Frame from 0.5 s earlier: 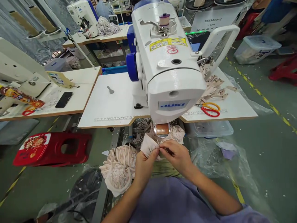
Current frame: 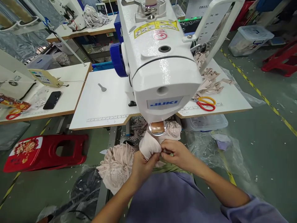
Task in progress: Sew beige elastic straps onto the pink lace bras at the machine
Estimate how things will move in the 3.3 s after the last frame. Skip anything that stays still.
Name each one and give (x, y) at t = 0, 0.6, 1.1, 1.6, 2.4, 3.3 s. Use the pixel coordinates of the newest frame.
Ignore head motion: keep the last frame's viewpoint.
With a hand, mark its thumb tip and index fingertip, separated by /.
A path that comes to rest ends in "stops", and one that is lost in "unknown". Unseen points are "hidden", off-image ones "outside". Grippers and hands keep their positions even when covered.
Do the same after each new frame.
pink lace bra: (151, 146) (153, 143) (159, 143) (159, 143) (149, 131) (148, 132)
left hand: (159, 153)/(159, 157) (162, 149)/(161, 150) (167, 150)/(167, 150) (167, 146)/(164, 149) (155, 156)/(150, 131) (156, 140)/(161, 127)
right hand: (163, 153)/(161, 156) (169, 146)/(167, 146) (170, 148)/(170, 147) (167, 147)/(167, 150) (163, 128)/(167, 132) (163, 122)/(161, 125)

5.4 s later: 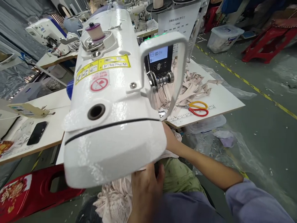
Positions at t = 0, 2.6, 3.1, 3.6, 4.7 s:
pink lace bra: (160, 157) (175, 148) (161, 160) (152, 167) (144, 168)
red and yellow scissors: (196, 108) (196, 108) (199, 107) hidden (181, 175)

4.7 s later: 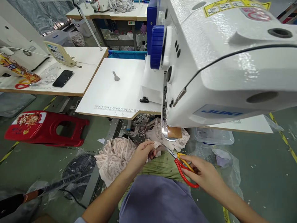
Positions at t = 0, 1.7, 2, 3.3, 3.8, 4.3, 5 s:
pink lace bra: (160, 142) (160, 154) (176, 146) (155, 138) (147, 142) (168, 139) (167, 138)
red and yellow scissors: (182, 164) (169, 149) hidden hidden hidden (216, 111) (216, 111)
left hand: (156, 146)/(155, 152) (166, 154)/(169, 161) (162, 153)/(162, 146) (171, 146)/(170, 130) (169, 146)/(170, 132) (168, 148)/(165, 129) (174, 151)/(173, 132)
right hand: (185, 166)/(178, 158) (177, 154)/(171, 148) (186, 139)/(185, 142) unknown

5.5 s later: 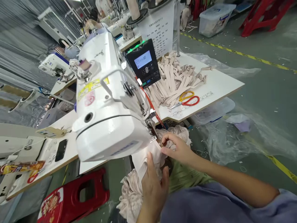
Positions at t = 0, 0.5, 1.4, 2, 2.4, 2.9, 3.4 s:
pink lace bra: (149, 158) (174, 164) (163, 173) (162, 174) (161, 175) (165, 179) (167, 182)
left hand: (162, 166)/(147, 153) (189, 202)/(181, 177) (164, 181)/(167, 187) (163, 182)/(168, 187) (165, 186)/(169, 194) (166, 192)/(170, 201) (168, 200)/(172, 208)
right hand: (161, 148)/(163, 145) (176, 158)/(181, 165) (176, 173)/(173, 177) (173, 174)/(172, 179) (172, 178)/(173, 185) (174, 187)/(175, 191) (179, 193)/(180, 197)

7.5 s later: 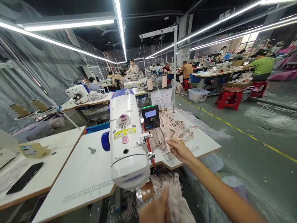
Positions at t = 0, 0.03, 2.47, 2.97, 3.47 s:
pink lace bra: (172, 202) (172, 202) outside outside (157, 211)
beige elastic strap: (168, 144) (167, 151) hidden hidden hidden

